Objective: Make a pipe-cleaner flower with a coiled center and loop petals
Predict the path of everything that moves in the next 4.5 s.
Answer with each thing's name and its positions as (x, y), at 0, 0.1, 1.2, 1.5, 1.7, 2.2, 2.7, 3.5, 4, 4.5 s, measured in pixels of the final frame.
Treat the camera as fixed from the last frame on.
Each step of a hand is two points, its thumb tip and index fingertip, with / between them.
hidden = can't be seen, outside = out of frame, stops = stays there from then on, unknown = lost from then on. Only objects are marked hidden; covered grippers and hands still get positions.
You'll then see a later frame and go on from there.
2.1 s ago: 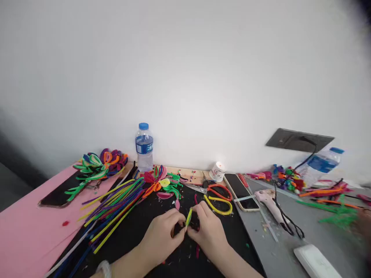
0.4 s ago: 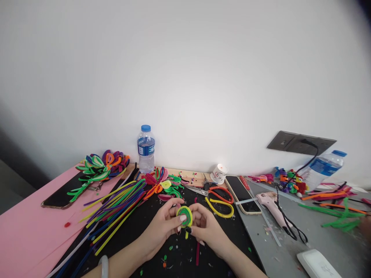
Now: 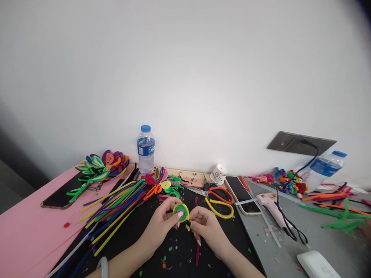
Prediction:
left hand: (184, 211)/(183, 206) (184, 211)/(183, 206) (183, 217)/(187, 213) (184, 217)/(187, 211) (184, 217)/(187, 214) (184, 216)/(184, 211) (186, 216)/(184, 211) (184, 213)/(184, 208) (184, 212)/(182, 209) (184, 213)/(181, 212)
right hand: (187, 222)/(190, 221) (187, 222)/(190, 221) (187, 223)/(187, 222) (187, 222)/(188, 222) (189, 220)/(190, 220) (192, 214)/(192, 225) (197, 213)/(198, 226) (195, 210)/(198, 220) (195, 210)/(198, 220) (193, 213)/(196, 222)

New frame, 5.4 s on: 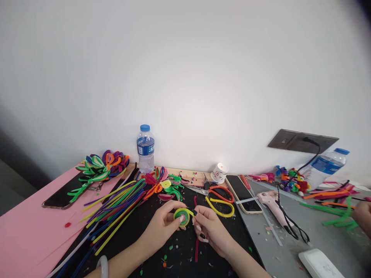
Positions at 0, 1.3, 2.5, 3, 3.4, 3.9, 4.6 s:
yellow, green and pink pipe-cleaner coil: (182, 217) (182, 214) (180, 209) (181, 211) (182, 212) stops
pink hot glue gun: (271, 204) (269, 200) (223, 206) (214, 210) stops
left hand: (186, 217)/(187, 209) (184, 212)/(183, 207) (180, 207)/(177, 201) (181, 208)/(179, 202) (183, 212)/(182, 206) (183, 213)/(183, 207) (182, 214)/(184, 209)
right hand: (193, 211)/(197, 220) (266, 203)/(273, 196) (219, 210)/(215, 205) (208, 217)/(208, 215) stops

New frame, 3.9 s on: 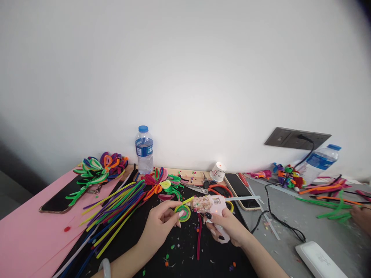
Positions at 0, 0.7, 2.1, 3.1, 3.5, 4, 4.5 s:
yellow, green and pink pipe-cleaner coil: (183, 212) (183, 213) (182, 212) (180, 209) (179, 208) (178, 206) (178, 205)
pink hot glue gun: (213, 208) (213, 208) (214, 208) (214, 208) (214, 207) (219, 205) (250, 184)
left hand: (184, 212)/(183, 207) (183, 213)/(184, 209) (180, 212)/(181, 205) (179, 209)/(179, 204) (179, 208)/(179, 201) stops
right hand: (207, 213)/(208, 217) (207, 215)/(207, 215) (209, 213)/(211, 216) (209, 213)/(211, 218) (209, 214)/(212, 218) (213, 210)/(214, 212) (246, 190)/(245, 191)

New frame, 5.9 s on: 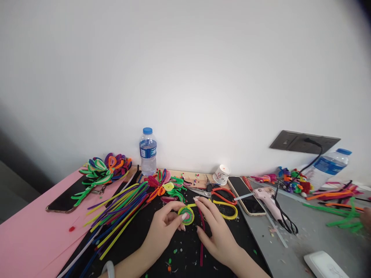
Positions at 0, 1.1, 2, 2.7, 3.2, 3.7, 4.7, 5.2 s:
yellow, green and pink pipe-cleaner coil: (186, 215) (183, 210) (184, 210) (191, 220) (197, 214) stops
left hand: (186, 215)/(186, 208) (184, 209)/(183, 204) (185, 209)/(183, 204) (192, 220)/(188, 214) (187, 218)/(186, 208) (184, 210)/(178, 221) (184, 215)/(184, 219) (184, 216)/(184, 221)
right hand: (203, 227)/(195, 203) (202, 235)/(193, 207) (200, 240)/(192, 211) (198, 224)/(197, 227) (203, 216)/(204, 219) stops

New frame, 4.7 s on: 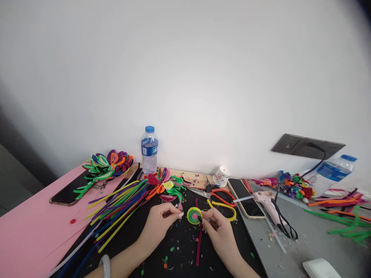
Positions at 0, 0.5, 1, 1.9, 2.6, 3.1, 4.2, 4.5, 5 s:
yellow, green and pink pipe-cleaner coil: (195, 215) (195, 215) (195, 216) (194, 218) (193, 220) (190, 224) stops
left hand: (182, 214)/(182, 218) (182, 214)/(182, 220) (182, 214)/(180, 215) (177, 203)/(178, 200) (176, 204)/(178, 195) (189, 235)/(192, 210) (185, 230)/(193, 223) stops
right hand: (200, 217)/(201, 221) (200, 217)/(201, 220) (200, 217)/(200, 220) (200, 218)/(201, 224) (200, 220)/(200, 226) (197, 224)/(198, 229) (195, 226)/(198, 231) (195, 224)/(198, 230) (194, 225)/(196, 227)

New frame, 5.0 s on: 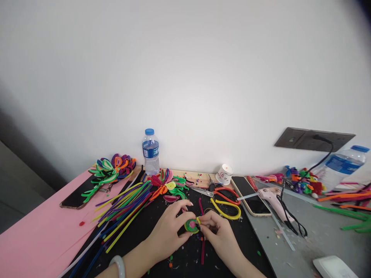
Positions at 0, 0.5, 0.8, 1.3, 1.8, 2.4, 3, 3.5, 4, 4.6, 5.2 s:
left hand: (188, 229)/(195, 221) (188, 229)/(195, 221) (188, 228)/(196, 217) (188, 228)/(194, 217) (188, 228)/(193, 215) (189, 226)/(193, 218) (190, 229)/(194, 213) (194, 220)/(192, 215) (194, 219)/(190, 220) (194, 221)/(192, 217) (192, 222)/(191, 220)
right hand: (197, 224)/(199, 226) (199, 224)/(201, 222) (199, 224)/(201, 222) (199, 221)/(202, 219) stops

